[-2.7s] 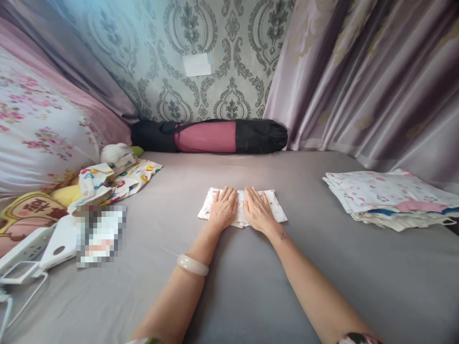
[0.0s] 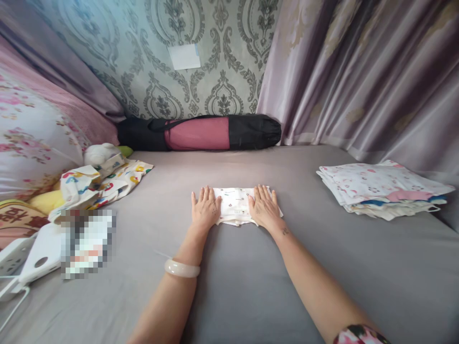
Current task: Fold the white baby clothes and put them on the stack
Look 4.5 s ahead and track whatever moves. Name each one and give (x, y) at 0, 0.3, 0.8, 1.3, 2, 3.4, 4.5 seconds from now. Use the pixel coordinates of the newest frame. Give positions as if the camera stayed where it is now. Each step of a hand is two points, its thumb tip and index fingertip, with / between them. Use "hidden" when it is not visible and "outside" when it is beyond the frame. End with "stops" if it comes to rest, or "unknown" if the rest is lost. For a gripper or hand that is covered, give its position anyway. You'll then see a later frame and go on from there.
left hand: (219, 197)/(213, 188) (219, 197)/(213, 189) (214, 197)/(209, 188) (189, 185)/(196, 187) (181, 189)/(185, 188) stops
right hand: (251, 197)/(256, 187) (251, 197)/(256, 188) (260, 195)/(266, 186) (256, 195)/(261, 186) (242, 197)/(245, 188) (211, 200)/(219, 189) (203, 197)/(208, 186)

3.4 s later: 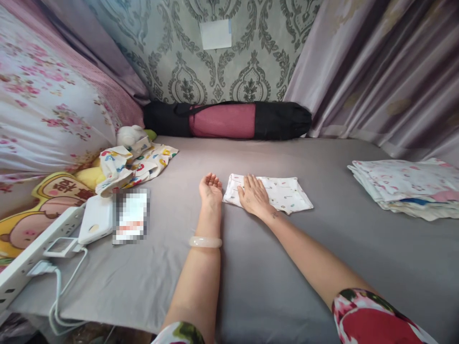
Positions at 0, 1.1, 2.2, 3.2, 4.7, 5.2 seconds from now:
white patterned baby garment: (268, 193) (268, 193) (268, 193) (268, 193) (265, 195) (347, 182)
left hand: (209, 177)/(210, 175) (210, 174)/(213, 173) (263, 191)/(262, 182) (264, 190)/(262, 181) (248, 181)/(240, 182) (331, 162)/(317, 163)
right hand: (240, 187)/(246, 177) (232, 184)/(235, 174) (268, 191)/(266, 181) (274, 191)/(274, 181) (299, 194)/(299, 196) (395, 178)/(394, 179)

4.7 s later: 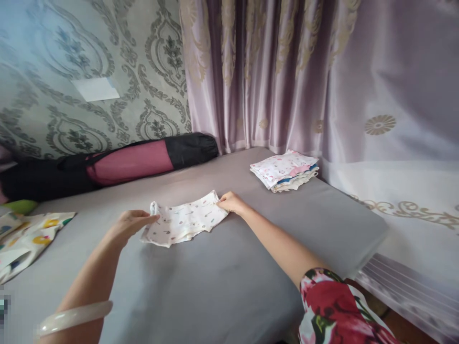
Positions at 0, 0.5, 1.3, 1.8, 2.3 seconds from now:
white patterned baby garment: (185, 221) (236, 183) (286, 159) (282, 164) (282, 165)
left hand: (161, 215)/(152, 220) (214, 175)/(208, 178) (271, 162)/(269, 163) (257, 174)/(256, 175) (178, 207)/(177, 201)
right hand: (218, 205)/(219, 207) (263, 170)/(265, 170) (303, 149)/(307, 140) (298, 157)/(302, 149) (295, 153)/(297, 150)

